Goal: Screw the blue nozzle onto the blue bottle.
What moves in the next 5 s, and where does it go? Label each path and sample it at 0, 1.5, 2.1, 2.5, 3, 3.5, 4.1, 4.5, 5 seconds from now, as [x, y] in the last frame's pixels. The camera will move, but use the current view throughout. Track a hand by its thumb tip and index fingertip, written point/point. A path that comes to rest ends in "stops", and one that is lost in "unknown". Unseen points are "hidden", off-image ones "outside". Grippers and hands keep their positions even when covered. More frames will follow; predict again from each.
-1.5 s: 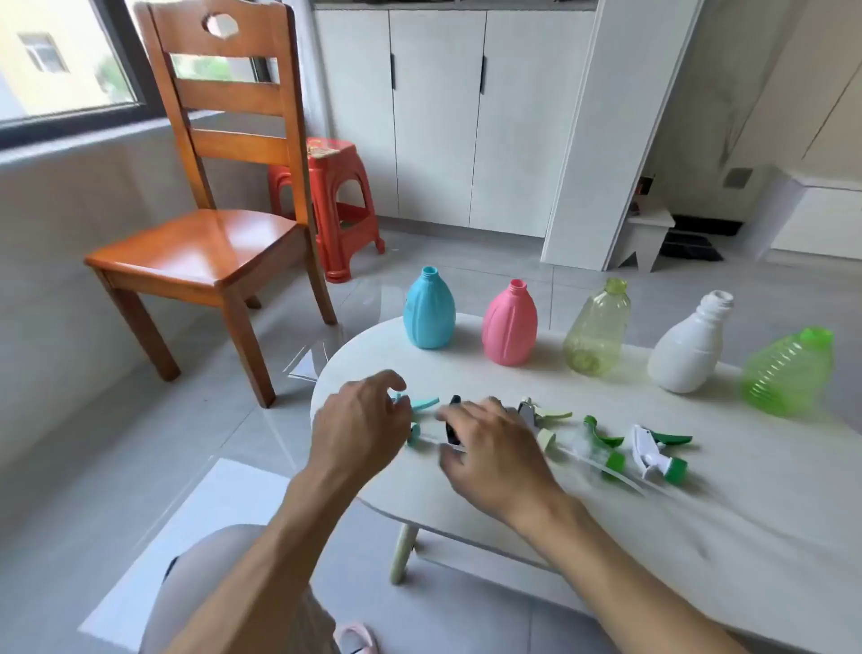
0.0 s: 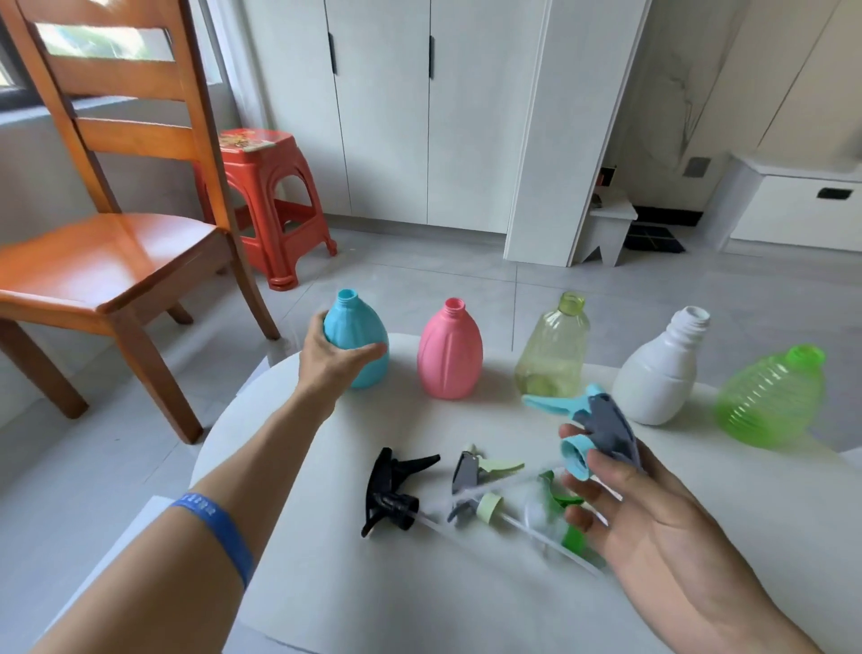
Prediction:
blue bottle: [356, 340] [488, 474] [492, 471] [495, 476] [505, 506] [537, 492] [566, 585] [562, 575] [510, 478]
blue and gray spray nozzle: [597, 426] [625, 493] [623, 480] [629, 600] [635, 575] [662, 429] [676, 447] [689, 459] [607, 392]
left hand: [385, 346]/[348, 317] [487, 531]/[492, 416] [485, 528]/[494, 416] [478, 524]/[501, 419] [506, 568]/[515, 442] [568, 559]/[539, 433] [588, 628]/[591, 503] [588, 620]/[574, 510] [531, 533]/[495, 411]
right hand: [595, 469]/[579, 420] [583, 513]/[596, 465] [550, 535]/[611, 398] [579, 478]/[579, 524] [597, 538]/[571, 483] [637, 476]/[609, 443] [638, 473]/[579, 456] [628, 477]/[583, 464] [507, 440]/[515, 390]

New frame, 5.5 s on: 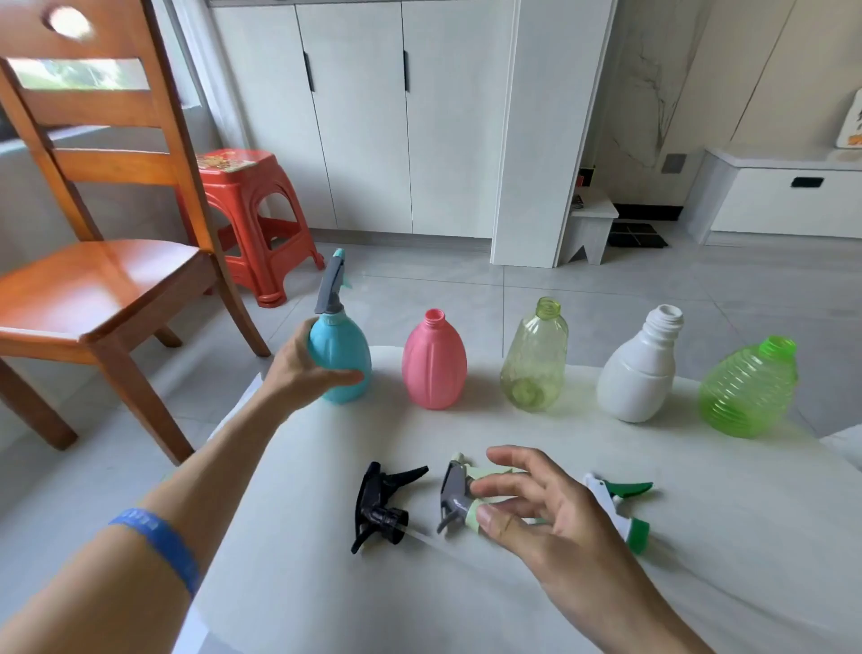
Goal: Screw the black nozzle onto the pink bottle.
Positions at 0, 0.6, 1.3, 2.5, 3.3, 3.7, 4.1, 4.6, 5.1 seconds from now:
pink bottle: [434, 361] [434, 361] [434, 361] [428, 417] [467, 430] [463, 439] [471, 449] [458, 444] [456, 447]
black spray nozzle: [381, 503] [367, 509] [611, 396] [669, 389] [601, 407] [584, 434] [598, 444] [566, 505] [572, 521]
left hand: [359, 376]/[331, 327] [331, 463]/[306, 436] [443, 388]/[397, 321] [438, 467]/[421, 374] [471, 488]/[462, 385] [469, 501]/[466, 394] [469, 508]/[470, 401] [463, 491]/[464, 393] [468, 500]/[468, 400]
right hand: [470, 515]/[476, 469] [381, 540]/[376, 493] [584, 420]/[598, 364] [636, 425]/[679, 356] [575, 451]/[584, 400] [557, 471]/[565, 422] [545, 457]/[594, 367] [530, 489]/[540, 489] [592, 432]/[575, 446]

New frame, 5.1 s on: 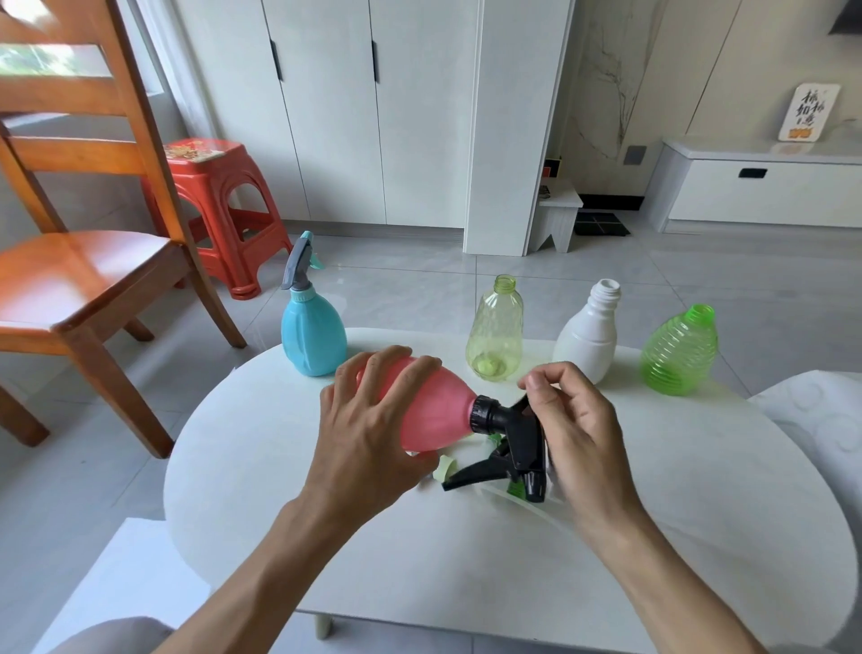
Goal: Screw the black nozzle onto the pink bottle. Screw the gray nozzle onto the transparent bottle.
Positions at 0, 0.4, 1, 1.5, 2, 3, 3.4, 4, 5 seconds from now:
pink bottle: [422, 405] [419, 407] [412, 401] [414, 410] [435, 414] [484, 472] [485, 467] [401, 344] [404, 333]
black spray nozzle: [512, 448] [507, 412] [497, 411] [507, 429] [529, 444] [523, 358] [524, 355] [399, 261] [402, 266]
gray and pale green spray nozzle: [440, 467] [440, 467] [440, 467] [440, 467] [440, 467] [440, 467] [440, 467] [440, 467] [429, 446]
left hand: [433, 450]/[430, 361] [431, 454]/[427, 364] [421, 448]/[419, 362] [425, 456]/[416, 370] [449, 465]/[440, 377] [512, 518]/[488, 417] [515, 507]/[487, 411] [437, 355]/[379, 304] [385, 402]/[370, 382]
right hand: [531, 379]/[518, 392] [508, 419]/[508, 455] [507, 420]/[514, 391] [503, 402]/[515, 436] [527, 394]/[515, 413] [514, 382]/[484, 371] [513, 384]/[493, 380] [487, 437]/[494, 402] [432, 491]/[432, 469]

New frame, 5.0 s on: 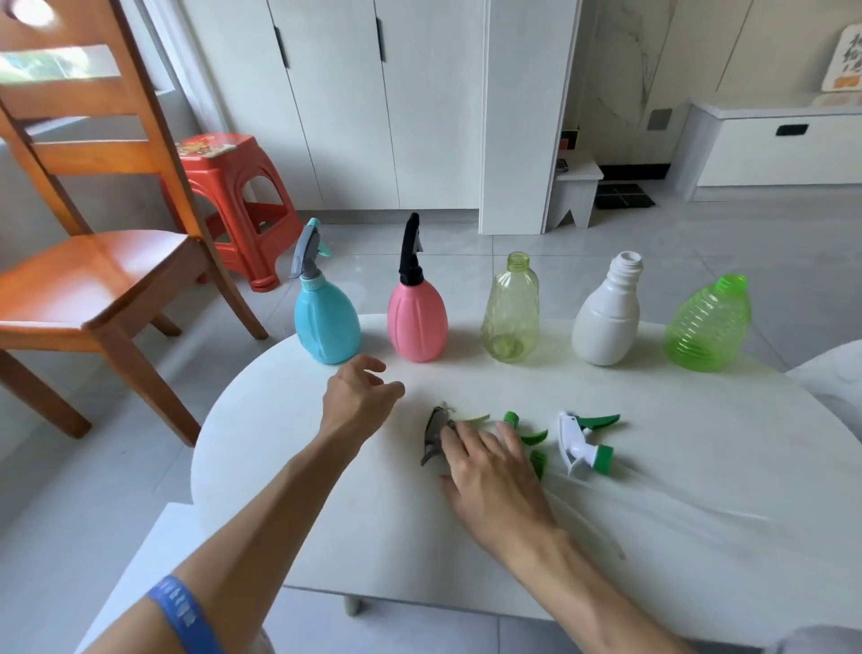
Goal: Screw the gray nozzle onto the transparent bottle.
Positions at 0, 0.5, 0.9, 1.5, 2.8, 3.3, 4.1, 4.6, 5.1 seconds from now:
transparent yellowish bottle: [510, 310] [510, 310] [510, 310] [436, 360] [449, 397] [446, 401] [450, 408] stops
gray and pale green spray nozzle: [439, 430] [617, 293] [721, 271] [781, 289] [558, 355] [545, 359] [529, 396] [547, 441] [560, 444]
left hand: [399, 388]/[383, 368] [436, 382]/[440, 355] [547, 314]/[488, 261] [438, 397]/[430, 329] [454, 441]/[453, 371] [453, 444]/[451, 373] [454, 445]/[459, 376] [454, 444]/[466, 380] [458, 443]/[469, 379]
right hand: [449, 475]/[448, 453] [595, 323]/[592, 307] [673, 313]/[671, 293] [727, 328]/[739, 287] [545, 389]/[552, 350] [516, 400]/[534, 343] [526, 424]/[514, 383] [513, 417]/[521, 386] [515, 427]/[525, 387]

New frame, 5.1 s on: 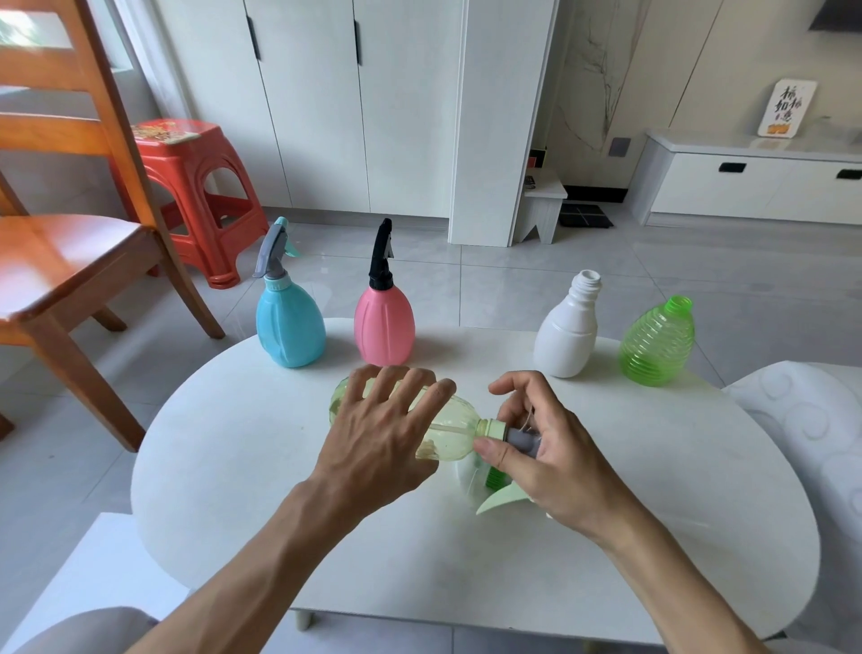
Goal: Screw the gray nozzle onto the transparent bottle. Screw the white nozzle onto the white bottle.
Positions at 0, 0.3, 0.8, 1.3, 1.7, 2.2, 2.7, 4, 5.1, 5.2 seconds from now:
transparent yellowish bottle: [419, 419] [419, 421] [423, 424] [450, 511] [446, 494] [452, 522] [465, 503] [480, 329] stops
gray and pale green spray nozzle: [523, 456] [529, 477] [532, 474] [525, 349] [517, 358] [505, 372] [511, 363] [497, 249] stops
left hand: [422, 451]/[436, 388] [423, 448]/[442, 391] [428, 456]/[444, 391] [463, 493]/[502, 468] [510, 493]/[490, 442] [486, 511]/[506, 488] [502, 500]/[487, 474] [432, 379]/[413, 335] [488, 400]/[473, 349] [486, 406]/[473, 353]
right hand: [479, 437]/[490, 398] [482, 427]/[492, 407] [478, 434]/[495, 423] [517, 385]/[475, 366] [503, 388]/[490, 388] [496, 392]/[465, 388] [495, 389]/[475, 388] [481, 286]/[491, 279] [568, 298]/[598, 286] [568, 301]/[585, 299]

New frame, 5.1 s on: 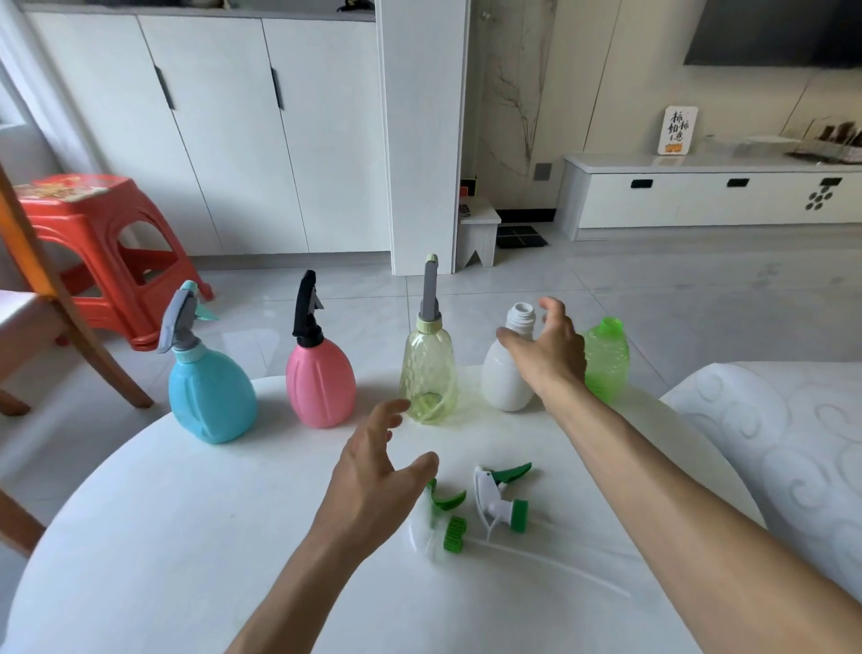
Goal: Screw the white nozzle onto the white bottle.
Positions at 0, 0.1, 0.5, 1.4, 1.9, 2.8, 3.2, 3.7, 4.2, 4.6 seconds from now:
white bottle: [508, 364] [509, 363] [456, 469] [319, 466] [332, 473] [362, 481] [367, 487] [363, 502] [363, 499] [372, 506]
translucent white and green spray nozzle: [435, 521] [435, 521] [435, 521] [469, 439] [593, 367] [486, 446] [486, 453] [485, 459] [483, 455] [490, 465]
left hand: [433, 458]/[412, 401] [432, 463]/[413, 405] [472, 520]/[441, 408] [317, 516]/[310, 431] [326, 525]/[317, 439] [352, 528]/[355, 438] [360, 531]/[366, 444] [360, 541]/[369, 455] [363, 535]/[370, 452] [369, 539]/[374, 455]
right hand: [505, 332]/[533, 316] [505, 335]/[522, 330] [478, 416]/[483, 403] [472, 454]/[489, 418] [568, 393]/[600, 341] [450, 456]/[459, 416] [457, 487]/[460, 427] [447, 473]/[470, 409] [446, 484]/[477, 393] [456, 467]/[476, 397]

